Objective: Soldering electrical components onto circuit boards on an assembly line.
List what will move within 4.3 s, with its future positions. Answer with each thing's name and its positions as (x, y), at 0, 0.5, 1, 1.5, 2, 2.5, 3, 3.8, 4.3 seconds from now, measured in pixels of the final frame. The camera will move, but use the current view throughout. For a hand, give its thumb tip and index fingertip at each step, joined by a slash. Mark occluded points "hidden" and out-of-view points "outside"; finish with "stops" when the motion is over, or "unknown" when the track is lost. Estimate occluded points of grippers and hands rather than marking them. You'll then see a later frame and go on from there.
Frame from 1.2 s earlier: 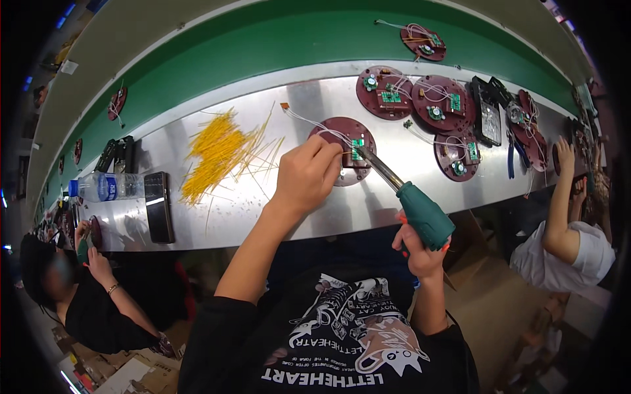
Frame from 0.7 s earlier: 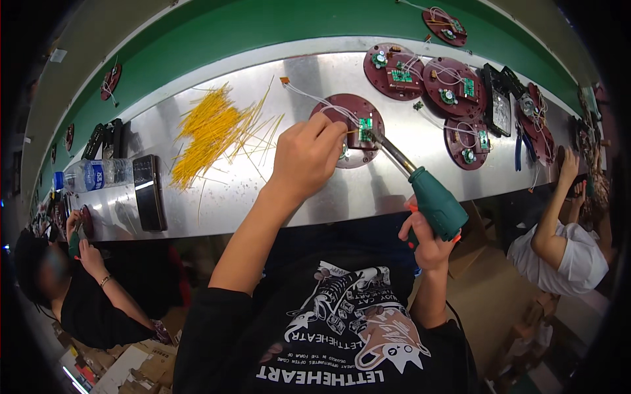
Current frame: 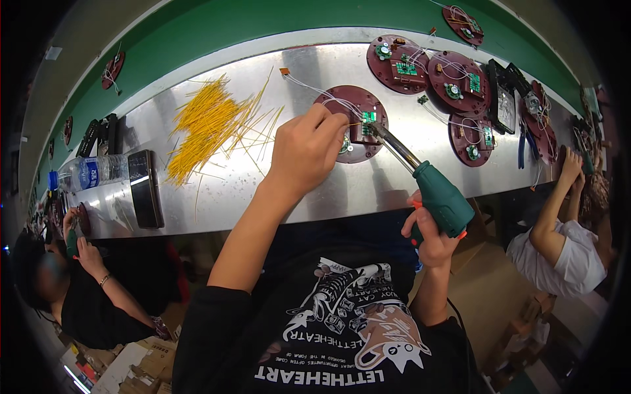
green soldering gun: (440, 195) (441, 192) (451, 194) (451, 195) (447, 200) (441, 203) (439, 198) (454, 199) (458, 199)
right hand: (420, 213)/(420, 185) (421, 209)/(420, 184) (431, 210)/(431, 185) (427, 211)/(430, 186) (424, 214)/(429, 187) (420, 220)/(426, 189) (419, 216)/(420, 189) (432, 215)/(432, 187) (438, 212)/(441, 187)

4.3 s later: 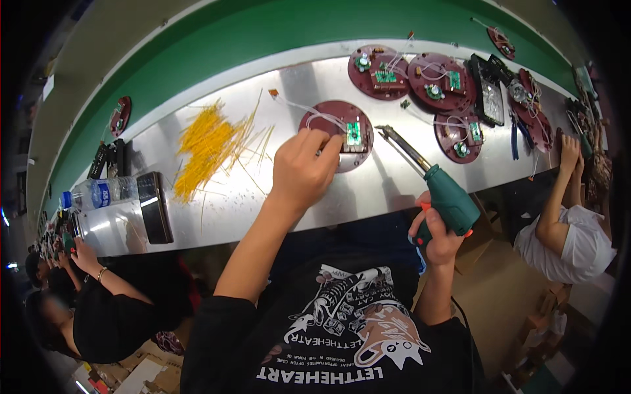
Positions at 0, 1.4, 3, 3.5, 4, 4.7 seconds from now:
green soldering gun: (450, 197) (426, 194) (453, 197) (458, 199) (466, 200) (493, 202)
maroon disc with circuit board: (337, 136) (337, 136) (337, 136) (337, 136) (337, 136) (322, 27)
thin yellow wire: (344, 138) (345, 137) (343, 137) (340, 137) (324, 148) hidden
left hand: (333, 151)/(339, 140) (334, 149)/(338, 139) (333, 152)/(338, 139) (333, 147)/(336, 139) (273, 141)/(268, 128) (330, 36)/(324, 8)
right hand: (430, 212)/(431, 187) (411, 212)/(407, 192) (432, 209)/(434, 190) (439, 212)/(439, 188) (447, 210)/(446, 192) (477, 206)/(471, 194)

